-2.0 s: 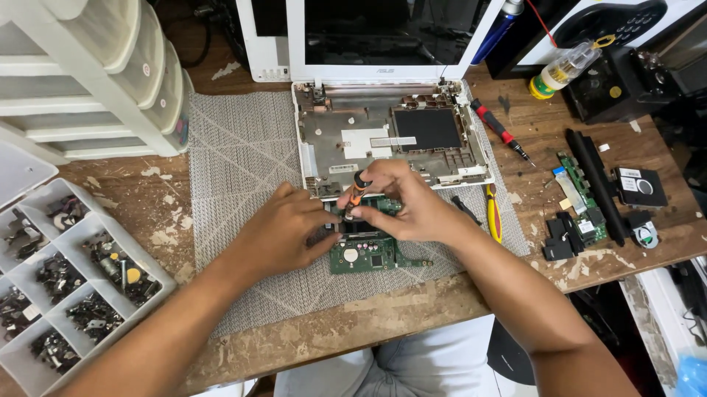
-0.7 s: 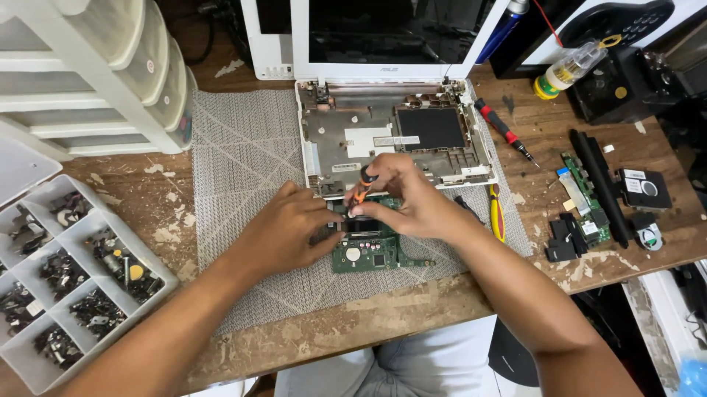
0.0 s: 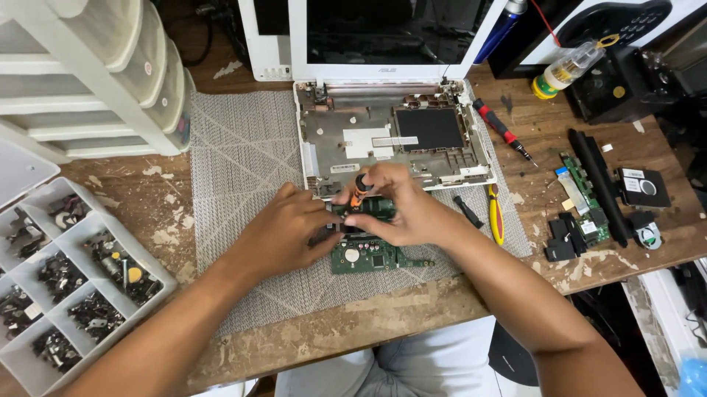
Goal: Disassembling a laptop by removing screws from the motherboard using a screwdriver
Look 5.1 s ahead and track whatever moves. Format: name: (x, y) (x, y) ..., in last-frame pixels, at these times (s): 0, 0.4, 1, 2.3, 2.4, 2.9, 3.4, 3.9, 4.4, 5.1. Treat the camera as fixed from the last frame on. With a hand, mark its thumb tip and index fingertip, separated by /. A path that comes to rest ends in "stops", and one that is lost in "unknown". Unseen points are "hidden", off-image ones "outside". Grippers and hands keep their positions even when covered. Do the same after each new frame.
orange and black precision screwdriver: (358, 195) (361, 192) (357, 196) (356, 193) (357, 193) (351, 200) (355, 198) (353, 200) (393, 157) (379, 171)
right hand: (347, 216)/(363, 181) (357, 207)/(373, 175) (355, 210)/(361, 178) (353, 205)/(363, 171) (350, 211)/(358, 176) (353, 212)/(353, 183) (360, 209)/(366, 181) (356, 215)/(359, 185) (380, 180)/(421, 118) (367, 197)/(389, 137)

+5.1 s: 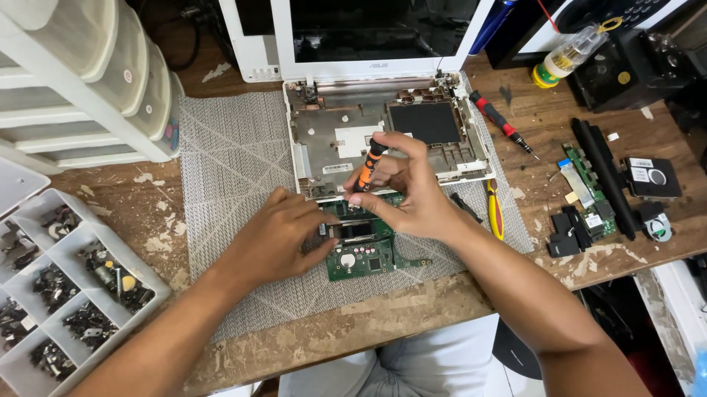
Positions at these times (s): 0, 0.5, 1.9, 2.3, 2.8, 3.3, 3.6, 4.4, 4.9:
orange and black precision screwdriver: (368, 171) (369, 169) (376, 164) (377, 165) (375, 166) (373, 168) (374, 168) (373, 170) (357, 186)
left hand: (334, 243)/(337, 224) (333, 241)/(339, 221) (335, 245)/(352, 228) (336, 245)/(345, 229) (337, 244)/(340, 227) (329, 244)/(329, 231) (325, 250)/(330, 229) (319, 236)/(327, 229) (320, 235)/(327, 219)
right hand: (357, 198)/(376, 136) (357, 199)/(377, 138) (360, 195)/(385, 132) (363, 194)/(387, 132) (361, 196)/(381, 135) (360, 196)/(380, 135) (359, 196)/(379, 137) (359, 200)/(376, 139) (349, 212)/(356, 153)

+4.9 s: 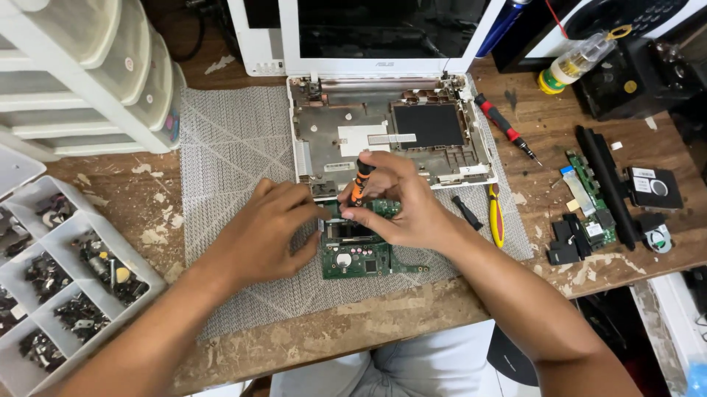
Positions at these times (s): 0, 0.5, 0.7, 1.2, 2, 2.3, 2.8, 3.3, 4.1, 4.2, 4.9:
orange and black precision screwdriver: (359, 186) (367, 182) (356, 196) (355, 189) (368, 165) stops
left hand: (319, 235)/(327, 218) (279, 203)/(270, 207) (260, 207)/(255, 208) (254, 217)/(259, 228) (298, 196)/(305, 184) (301, 194)/(307, 182) (303, 192)/(307, 180) (306, 193)/(308, 179) (300, 201)/(306, 184) (302, 202)/(304, 180) (307, 208)/(310, 180)
right hand: (350, 212)/(360, 153) (355, 213)/(382, 147) (349, 210)/(377, 162) (355, 196)/(381, 175) (382, 163)/(411, 141) (374, 164)/(407, 141) (377, 165)/(410, 142) (374, 163)/(405, 141) (379, 164)/(404, 143) (373, 167)/(402, 141) (369, 171)/(396, 135)

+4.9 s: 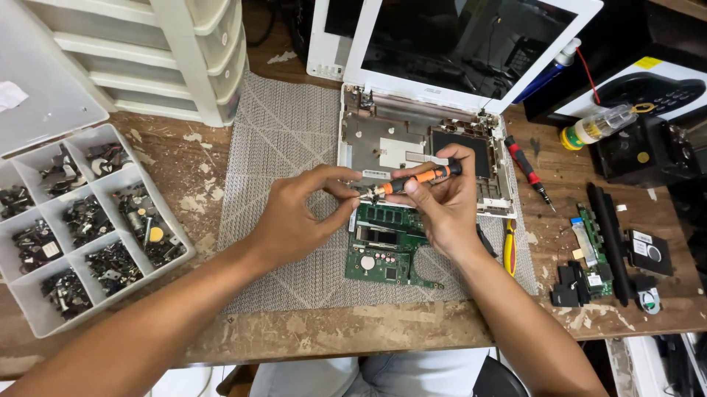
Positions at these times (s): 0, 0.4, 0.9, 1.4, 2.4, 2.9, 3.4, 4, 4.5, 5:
orange and black precision screwdriver: (415, 180) (444, 167) (431, 180) (442, 204) (428, 221) (427, 237) (418, 236) (419, 234) (419, 225) (411, 233)
left hand: (351, 206)/(362, 180) (345, 214)/(361, 201) (350, 219)/(358, 209) (367, 246)/(373, 247) (368, 255)/(376, 252) (369, 253)/(375, 251) (370, 249)/(378, 251) stops
right hand: (411, 184)/(442, 157) (451, 160)/(483, 126) (422, 186)/(467, 134) (431, 218)/(462, 175) (416, 235)/(440, 206) (421, 251)/(436, 226) (405, 254)/(420, 232) (410, 249)/(421, 222) (418, 241)/(434, 213) (414, 247)/(424, 221)

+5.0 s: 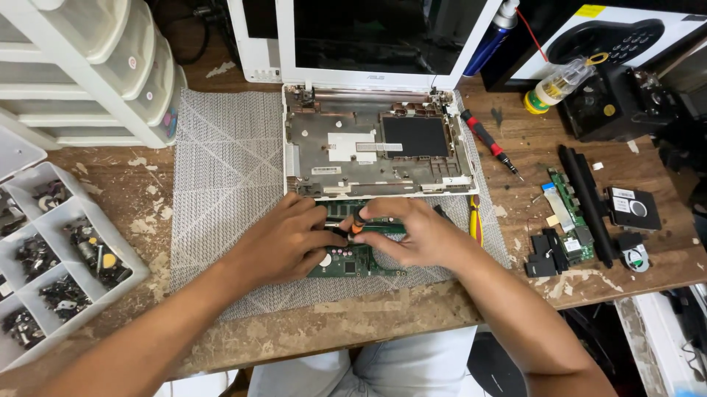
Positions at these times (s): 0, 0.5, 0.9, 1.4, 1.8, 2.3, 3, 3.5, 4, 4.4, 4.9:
right hand: (366, 236)/(365, 210) (356, 239)/(362, 213) (363, 237)/(369, 211) (371, 230)/(386, 200) (373, 227)/(385, 199) (367, 230)/(386, 195) (361, 240)/(369, 212) (373, 232)/(380, 211) (360, 237)/(367, 214) (367, 238)/(372, 219) (357, 247)/(368, 228)

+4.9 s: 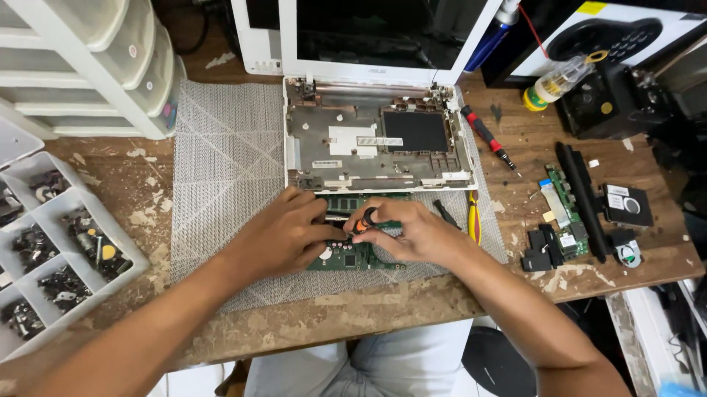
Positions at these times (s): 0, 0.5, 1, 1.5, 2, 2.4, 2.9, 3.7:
orange and black precision screwdriver: (365, 223) (369, 216) (385, 185) (375, 193) (369, 204) (364, 208) (383, 196) (380, 204)
left hand: (324, 240)/(333, 243) (324, 238)/(336, 241) (319, 230)/(332, 229) (318, 228)/(329, 224) (318, 230)/(332, 222) (315, 227)/(330, 221) (318, 237)/(322, 241) (331, 247)/(347, 232)
right hand: (359, 240)/(371, 222) (359, 236)/(364, 211) (372, 206)/(406, 164) (370, 214)/(390, 178) (367, 218)/(377, 186) (361, 223)/(364, 197) (369, 218)/(399, 175) (369, 224)/(397, 187)

